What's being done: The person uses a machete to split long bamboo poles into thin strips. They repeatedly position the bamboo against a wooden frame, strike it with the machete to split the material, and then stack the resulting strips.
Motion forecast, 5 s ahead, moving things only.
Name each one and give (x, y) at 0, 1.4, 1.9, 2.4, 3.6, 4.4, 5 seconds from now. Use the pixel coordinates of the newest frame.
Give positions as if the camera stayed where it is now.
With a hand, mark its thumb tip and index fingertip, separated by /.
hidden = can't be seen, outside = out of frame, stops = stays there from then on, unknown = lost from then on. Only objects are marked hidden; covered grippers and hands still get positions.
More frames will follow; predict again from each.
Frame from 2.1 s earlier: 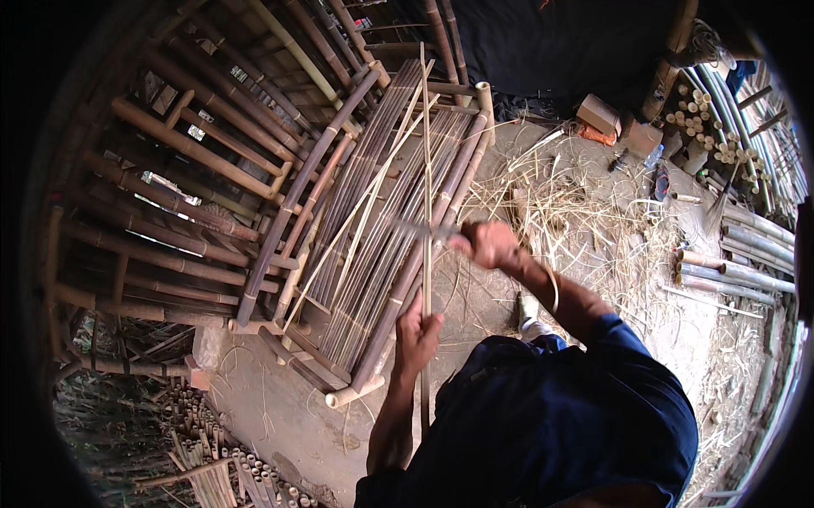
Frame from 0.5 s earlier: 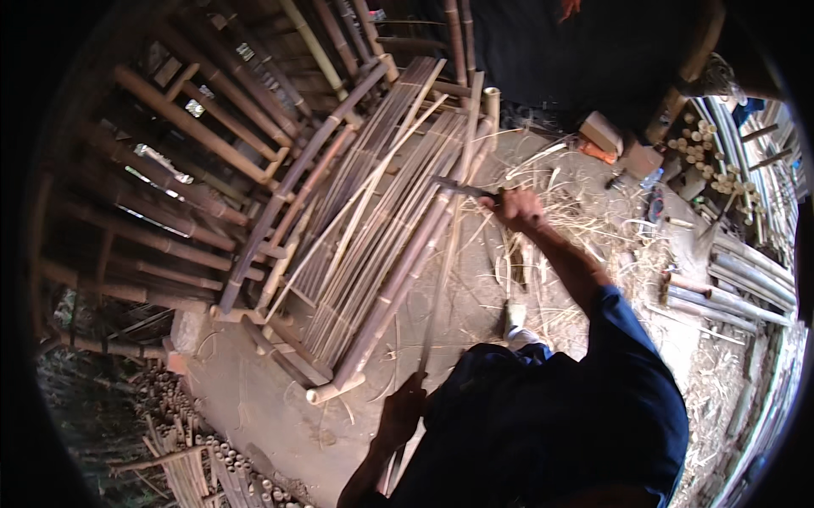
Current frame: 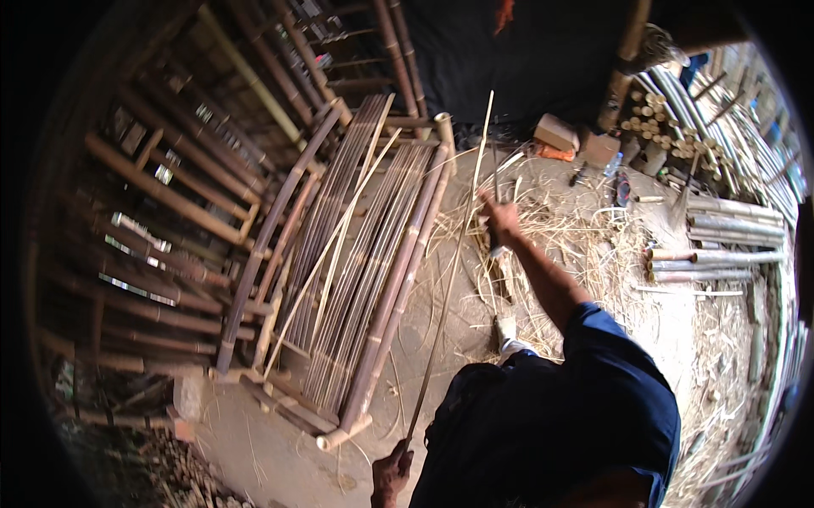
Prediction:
machete: (495, 190) (452, 239) (463, 197) (465, 122) (396, 136) (414, 167) (401, 191)
long bamboo strip: (450, 279) (395, 283) (411, 309) (372, 266) (347, 255) (392, 235) (388, 230)
thin pale bamboo strip: (336, 231) (336, 231) (336, 231) (336, 231) (336, 231) (336, 231) (353, 222)
left hand: (412, 452)/(406, 438) (400, 339)/(407, 338) (410, 302)/(399, 302) (352, 296)/(351, 297) (335, 305)/(332, 302) (330, 280)/(338, 281) (328, 273)/(335, 281)
right hand: (483, 193)/(487, 208) (434, 261)/(439, 271) (454, 208)/(452, 216) (450, 129)/(452, 142) (384, 139)/(388, 147) (406, 177)/(409, 181) (395, 191)/(396, 195)

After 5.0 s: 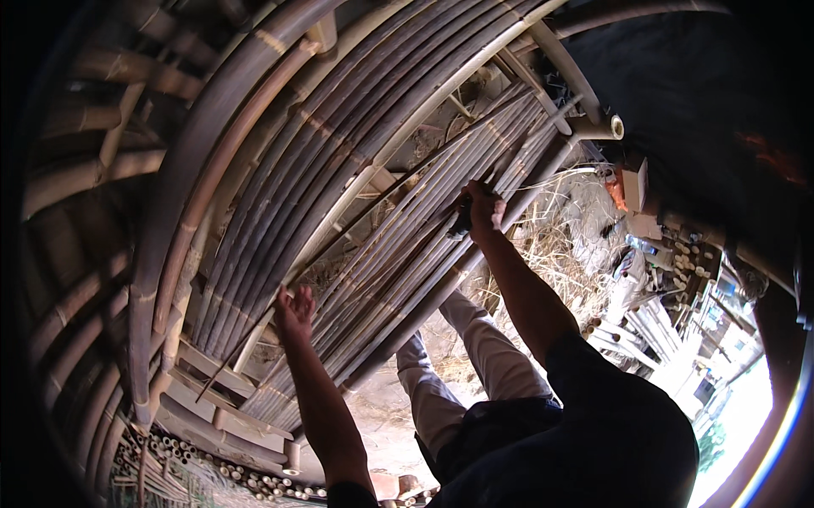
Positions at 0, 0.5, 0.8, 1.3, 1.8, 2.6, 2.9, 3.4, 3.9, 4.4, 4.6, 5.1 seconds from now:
machete: (481, 193) (490, 190) (486, 193) (464, 159) (456, 151) (489, 239) (510, 268) (481, 207) (468, 222) (473, 314) (473, 342) (491, 335)
long bamboo strip: (426, 260) (424, 257) (425, 258) (392, 233) (382, 238) (370, 238) (367, 245) (374, 255) (377, 312) (287, 438) outside (380, 436)
left hand: (282, 286)/(290, 287) (311, 270)/(318, 269) (340, 269)/(339, 277) (351, 302)/(345, 313) (354, 290)/(344, 297) (325, 314)/(298, 310) (314, 305)/(297, 301) (328, 301)/(316, 303) (358, 349)/(353, 359) (289, 470)/(293, 474) outside (404, 438)/(388, 433)
right hand: (469, 182)/(465, 186) (474, 192)/(470, 199) (470, 189)/(469, 196) (439, 169)/(438, 176) (433, 162)/(435, 170) (467, 257)/(476, 251) (492, 283)/(503, 272) (460, 227)/(491, 215) (466, 212)/(448, 222) (487, 334)/(488, 332) (496, 351)/(492, 340) (606, 311)/(580, 270)

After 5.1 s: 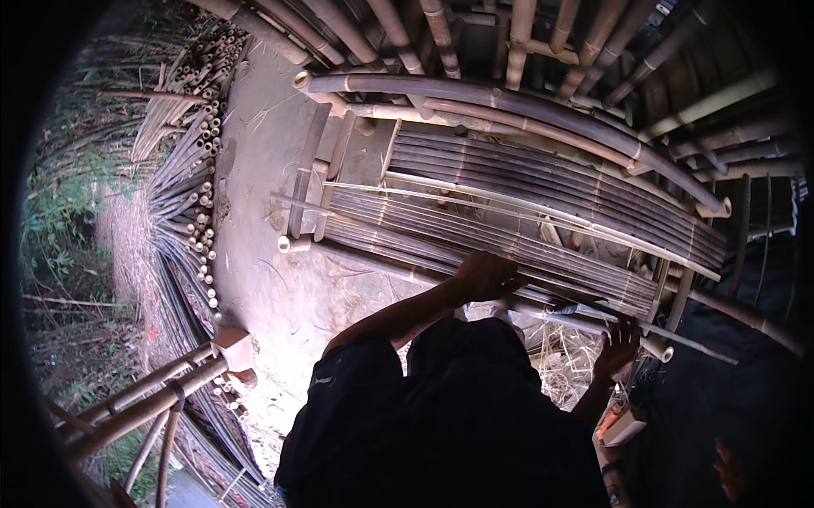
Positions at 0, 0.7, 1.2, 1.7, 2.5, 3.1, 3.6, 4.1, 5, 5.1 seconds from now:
machete: (582, 306) (596, 311) (605, 314) (578, 302) (594, 334) (589, 364) (612, 393) (602, 403) (599, 391) (596, 391)
long bamboo strip: (509, 272) (513, 271) (533, 305) (534, 290) (543, 321) (534, 321) (536, 326) (520, 358) (412, 338) (412, 337)
left hand: (522, 284)/(507, 278) (508, 308)/(509, 294) (501, 293)/(496, 287) (482, 312)/(474, 313) (393, 334)/(393, 337) (506, 327)/(512, 324) (504, 333)/(502, 325) (512, 359)/(516, 346) (503, 364)/(506, 359) (501, 362)/(505, 358)
right hand: (636, 333)/(634, 317) (628, 339)/(617, 336) (601, 327)/(584, 317) (555, 301)/(555, 313) (597, 325)/(587, 326) (586, 357)/(583, 353) (600, 396)/(593, 395) (587, 400)/(575, 398) (579, 386)/(569, 392) (577, 387)/(566, 392)

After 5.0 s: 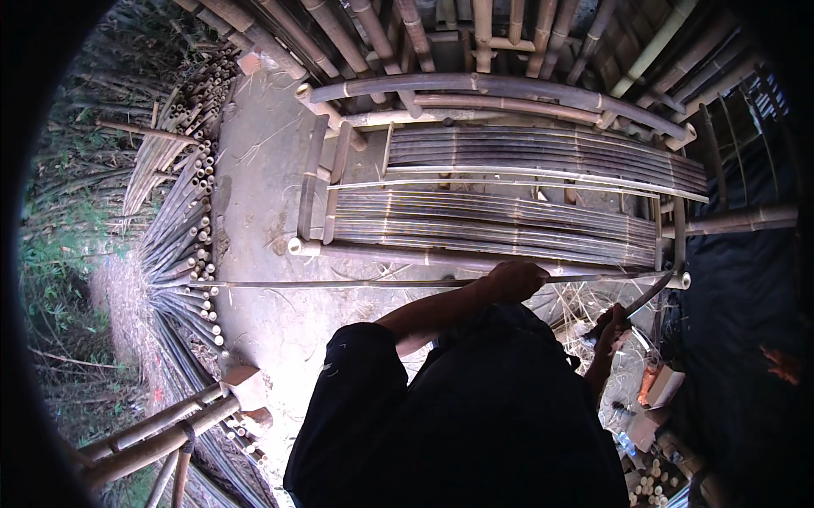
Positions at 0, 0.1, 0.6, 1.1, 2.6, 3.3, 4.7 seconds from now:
machete: (639, 302) (636, 301) (626, 307) (619, 291) (575, 277) (562, 288) (543, 314)
long bamboo strip: (445, 282) (445, 282) (445, 260) (450, 259) (417, 269) (449, 267) (454, 284)
thin pale bamboo strip: (502, 182) (502, 182) (502, 182) (502, 182) (475, 212) (512, 206) (523, 217)
left hand: (542, 282)/(543, 282) (540, 283)/(541, 282) (552, 288)/(554, 285) (524, 238)/(519, 226) (430, 189)/(431, 186) (423, 188)/(424, 186) (468, 194)/(456, 194)
right hand: (619, 304)/(610, 315) (617, 304)/(608, 314) (610, 304)/(600, 302) (599, 286)/(591, 288) (558, 277)/(552, 281) (541, 285)/(536, 289) (522, 307)/(517, 312)

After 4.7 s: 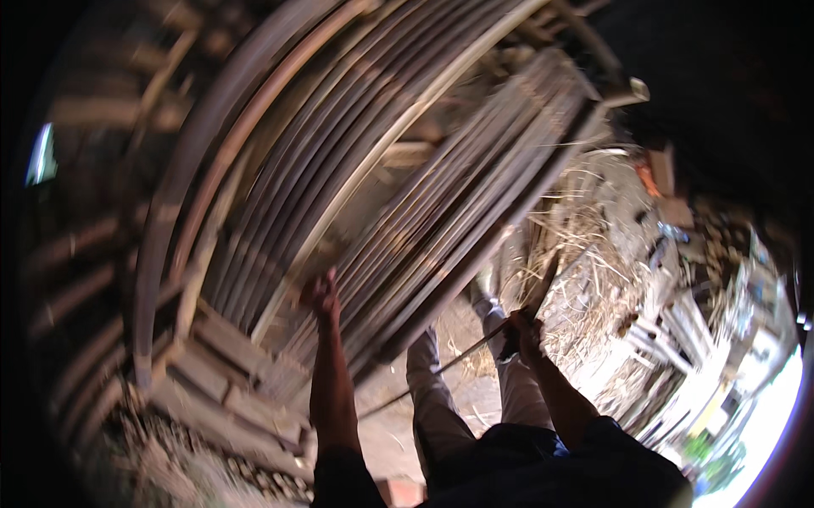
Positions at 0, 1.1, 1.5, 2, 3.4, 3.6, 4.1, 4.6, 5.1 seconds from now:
machete: (537, 295) (537, 288) (536, 280) (532, 271) (503, 183) (535, 163) (636, 209) (593, 297) (748, 268)
long bamboo strip: (432, 372) (414, 387) (414, 385) (391, 397) (348, 296) (357, 295) (388, 340) outside hidden
thin pale bamboo strip: (401, 203) (366, 229) (368, 230) (353, 256) (351, 224) stops
left hand: (329, 270)/(320, 279) (327, 277)/(322, 283) (335, 274)/(331, 279) (341, 270)/(333, 272) (376, 267)/(358, 277) (392, 265)/(375, 274) (356, 362)/(326, 366) unknown
right hand: (511, 314)/(510, 319) (515, 307)/(515, 311) (513, 301)/(514, 304) (514, 288)/(512, 291) (508, 147)/(496, 158) (518, 146)/(508, 156) (619, 188)/(614, 212) (604, 268)/(596, 287) (735, 287)/(733, 281)

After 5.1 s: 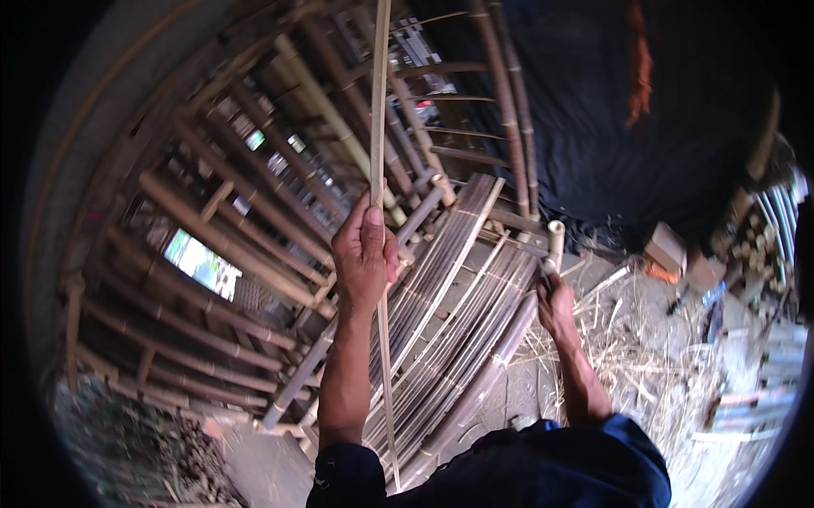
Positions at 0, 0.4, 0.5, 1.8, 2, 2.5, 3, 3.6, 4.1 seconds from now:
machete: (544, 269) (422, 236) (416, 240) (428, 298) (423, 296) (553, 221) (434, 334) (523, 266) (432, 349)
long bamboo strip: (378, 229) (438, 301) (437, 308) (427, 359) (422, 365) (446, 406) (429, 388) (437, 401) (422, 407)
left hand: (375, 213)/(384, 192) (446, 251)/(454, 268) (445, 259)/(451, 280) (437, 319)/(444, 312) (429, 320)/(433, 310) (433, 421)/(437, 398) (446, 348)/(450, 349) (424, 421)/(423, 400) (436, 361)/(449, 368)
right hand: (538, 287)/(540, 285) (462, 253)/(472, 234) (460, 258)/(468, 239) (450, 313)/(461, 305) (448, 308)/(458, 299) (541, 236)/(554, 247) (461, 347)/(470, 341) (526, 272)/(533, 278) (457, 355)/(467, 353)

